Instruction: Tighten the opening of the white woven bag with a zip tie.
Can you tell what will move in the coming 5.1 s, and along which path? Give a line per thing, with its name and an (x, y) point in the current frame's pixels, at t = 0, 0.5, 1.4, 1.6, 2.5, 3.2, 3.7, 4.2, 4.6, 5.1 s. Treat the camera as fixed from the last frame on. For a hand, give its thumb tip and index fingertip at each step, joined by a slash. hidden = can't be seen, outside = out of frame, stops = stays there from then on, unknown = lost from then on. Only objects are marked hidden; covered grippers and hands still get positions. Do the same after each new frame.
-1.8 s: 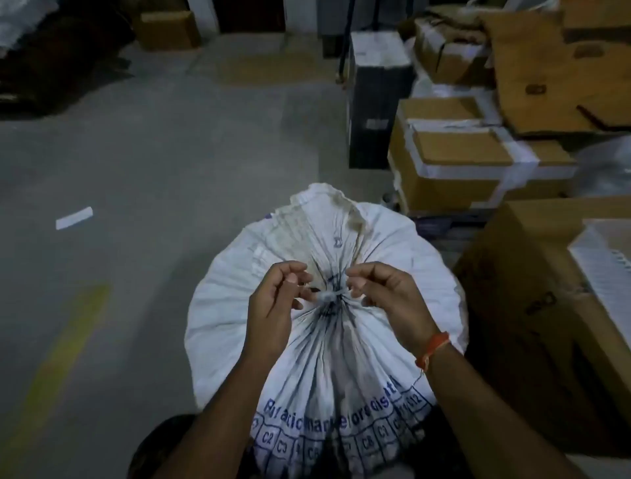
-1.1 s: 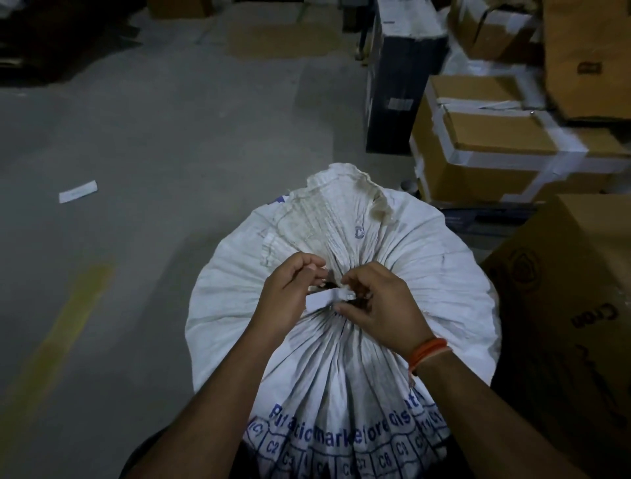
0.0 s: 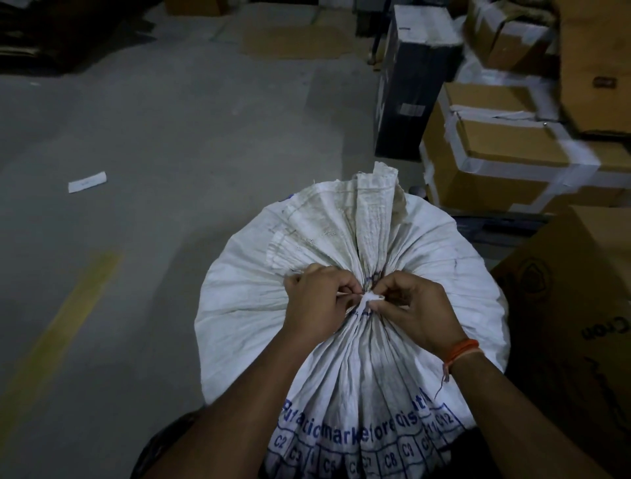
left hand: (355, 292)/(358, 291) (362, 298)/(367, 299) (357, 303)/(362, 301) (355, 304)/(356, 302) (353, 304)/(355, 304) (356, 302)/(359, 307) (354, 304)/(356, 302) (355, 303)/(355, 306) (360, 303)/(362, 302) (350, 304)/(350, 302)

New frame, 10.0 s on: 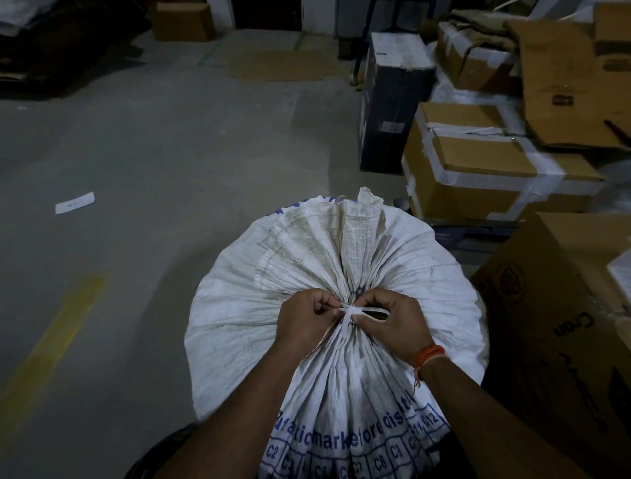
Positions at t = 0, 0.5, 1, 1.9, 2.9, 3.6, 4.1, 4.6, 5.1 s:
right hand: (354, 316)/(357, 309) (354, 316)/(357, 308) (350, 313)/(368, 304) (379, 355)/(403, 369) (364, 317)/(366, 316) (361, 316)/(363, 315) (363, 324)/(365, 314) (361, 319)/(365, 317) (358, 320)/(362, 320)

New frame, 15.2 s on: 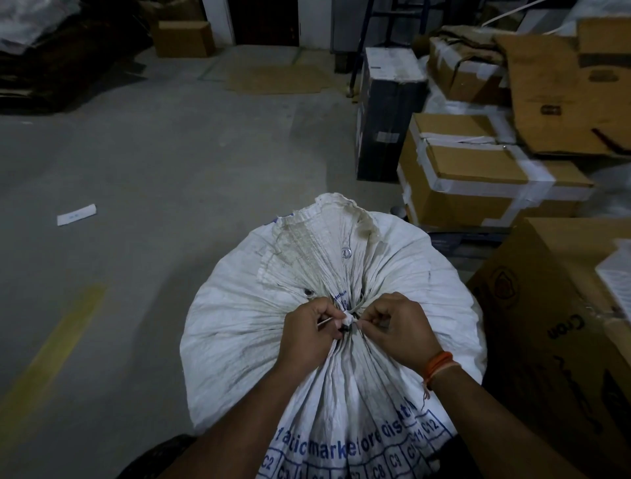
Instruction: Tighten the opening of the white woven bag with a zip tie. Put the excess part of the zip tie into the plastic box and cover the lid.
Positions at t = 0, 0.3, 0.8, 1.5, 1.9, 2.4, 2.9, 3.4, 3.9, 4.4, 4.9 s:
white zip tie: (349, 319) (349, 319) (349, 318) (349, 318) (342, 329) (394, 338) (476, 356) (540, 342) (556, 322) outside outside
left hand: (335, 321)/(340, 323) (335, 321)/(341, 322) (335, 321)/(339, 321) (319, 302)/(330, 305) (326, 324)/(331, 327) (320, 348)/(318, 338) (399, 354)/(417, 339) (435, 349)/(453, 332) (464, 326)/(485, 325) outside outside
right hand: (360, 326)/(364, 326) (359, 325)/(363, 326) (363, 325)/(366, 326) (369, 316)/(350, 296) (365, 313)/(370, 316) (423, 353)/(427, 354) (504, 404)/(514, 425) (559, 393)/(561, 395) (569, 393)/(571, 376) outside outside

